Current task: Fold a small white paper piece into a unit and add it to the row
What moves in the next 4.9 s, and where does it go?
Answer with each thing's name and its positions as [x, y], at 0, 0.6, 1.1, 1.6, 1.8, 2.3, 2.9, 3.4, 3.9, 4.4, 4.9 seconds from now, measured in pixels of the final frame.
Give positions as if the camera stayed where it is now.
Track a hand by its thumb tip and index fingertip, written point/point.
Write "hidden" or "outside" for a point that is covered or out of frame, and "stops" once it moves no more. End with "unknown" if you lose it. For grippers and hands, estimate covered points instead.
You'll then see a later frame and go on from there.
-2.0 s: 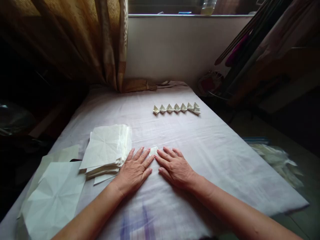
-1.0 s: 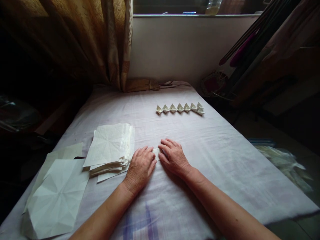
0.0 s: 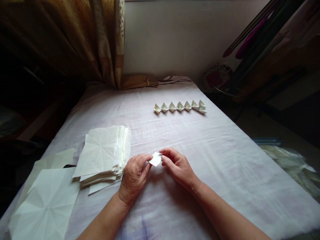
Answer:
left hand: [149, 162]/[153, 159] [151, 163]/[154, 157] [151, 165]/[152, 162] [150, 163]/[151, 165] [151, 163]/[150, 164] [150, 160]/[149, 164] [150, 160]/[148, 163] [149, 160]/[149, 161] [150, 162]/[156, 155] stops
right hand: [162, 157]/[159, 154] [162, 159]/[159, 163] [158, 166]/[157, 165] [159, 163]/[159, 164] [160, 161]/[161, 164] [160, 158]/[163, 162] [159, 156]/[164, 161] [158, 156]/[163, 160] [161, 157]/[163, 158] [162, 157]/[164, 160] [158, 157]/[158, 158]

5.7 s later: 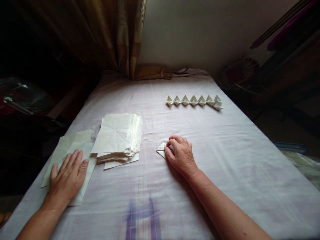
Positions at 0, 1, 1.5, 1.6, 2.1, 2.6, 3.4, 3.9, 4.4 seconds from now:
left hand: [83, 158]/[84, 150] [102, 161]/[93, 150] [102, 164]/[95, 152] [102, 164]/[95, 153] [154, 165]/[156, 149] [160, 162]/[162, 152] [163, 148]/[162, 144] [161, 146]/[161, 141] [163, 147]/[163, 149]

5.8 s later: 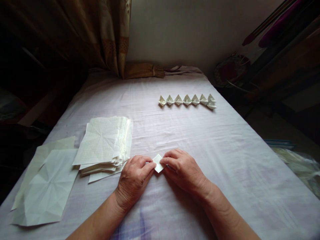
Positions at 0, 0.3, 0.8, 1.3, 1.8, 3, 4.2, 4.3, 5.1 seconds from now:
small white folded paper piece: [158, 163] [158, 161] [158, 160] [158, 159] [156, 161] [161, 161] [158, 137] stops
left hand: [153, 168]/[155, 167] [155, 167]/[155, 167] [154, 160]/[150, 164] [153, 158]/[150, 161] [152, 158]/[150, 160] [154, 161]/[154, 162] [157, 137]/[158, 146] [158, 138]/[160, 146] [154, 138]/[153, 137]
right hand: [164, 166]/[162, 167] [164, 165]/[167, 169] [163, 159]/[167, 165] [163, 157]/[167, 163] [156, 159]/[161, 163] [167, 162]/[162, 159] [163, 134]/[165, 146] [165, 131]/[167, 144] [163, 133]/[164, 145]

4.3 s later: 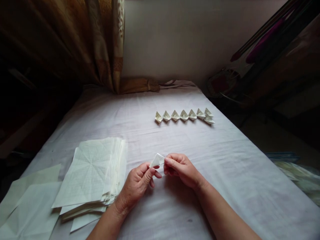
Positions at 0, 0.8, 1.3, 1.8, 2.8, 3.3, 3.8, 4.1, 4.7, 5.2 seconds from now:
small white folded paper piece: [158, 161] [156, 161] [155, 163] [155, 167] [158, 165] [156, 164] [155, 163] [157, 165] [155, 164] [156, 167]
left hand: [156, 168]/[159, 173] [152, 166]/[151, 162] [151, 165]/[150, 164] [153, 164]/[151, 171] [152, 167]/[153, 157] [154, 166]/[154, 160] [154, 166]/[154, 157] [158, 173]/[157, 163] [159, 173]/[158, 161] [155, 170]/[156, 157]
right hand: [163, 160]/[167, 172] [161, 161]/[163, 174] [159, 163]/[162, 175] [155, 168]/[162, 179] [154, 169]/[161, 177] [161, 161]/[166, 173] [160, 163]/[157, 159] [159, 163]/[157, 160] [156, 168]/[154, 163] [160, 167]/[154, 161]

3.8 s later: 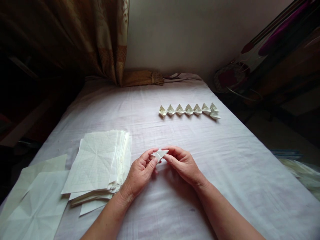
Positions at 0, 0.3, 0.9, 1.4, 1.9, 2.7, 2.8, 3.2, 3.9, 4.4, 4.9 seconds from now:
small white folded paper piece: [160, 155] [162, 157] [160, 156] [160, 159] [157, 158] [158, 157] [158, 156] [158, 157] [158, 162] [159, 160] [157, 156]
left hand: [159, 158]/[158, 150] [162, 165]/[161, 155] [163, 164]/[162, 154] [160, 162]/[160, 150] [156, 158]/[158, 152] [160, 160]/[154, 150] [160, 160]/[155, 151] [163, 161]/[161, 163] [166, 164]/[160, 172] [162, 160]/[158, 159] [162, 160]/[157, 166]
right hand: [165, 155]/[161, 151] [164, 155]/[161, 152] [161, 159]/[158, 155] [164, 159]/[158, 153] [167, 159]/[157, 156] [164, 158]/[163, 158] [163, 158]/[164, 155] [161, 159]/[160, 155] [161, 160]/[162, 167] [164, 156]/[166, 166] [162, 158]/[166, 168]

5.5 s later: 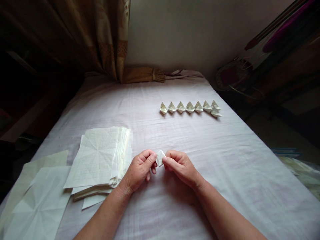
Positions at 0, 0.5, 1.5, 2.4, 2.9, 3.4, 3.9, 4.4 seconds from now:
small white folded paper piece: [160, 158] [162, 159] [160, 162] [161, 157] [162, 150] [160, 154] [165, 154] [163, 158]
left hand: [159, 154]/[156, 165] [158, 155]/[155, 166] [160, 156]/[157, 163] [154, 151]/[152, 155] [157, 152]/[151, 153] [161, 161]/[156, 153] [157, 164]/[162, 161] [157, 163]/[164, 157]
right hand: [162, 158]/[169, 169] [157, 164]/[159, 174] [161, 158]/[165, 168] [168, 151]/[167, 156] [174, 146]/[172, 149] [170, 150]/[168, 152] [173, 163]/[163, 145] [169, 161]/[163, 159]

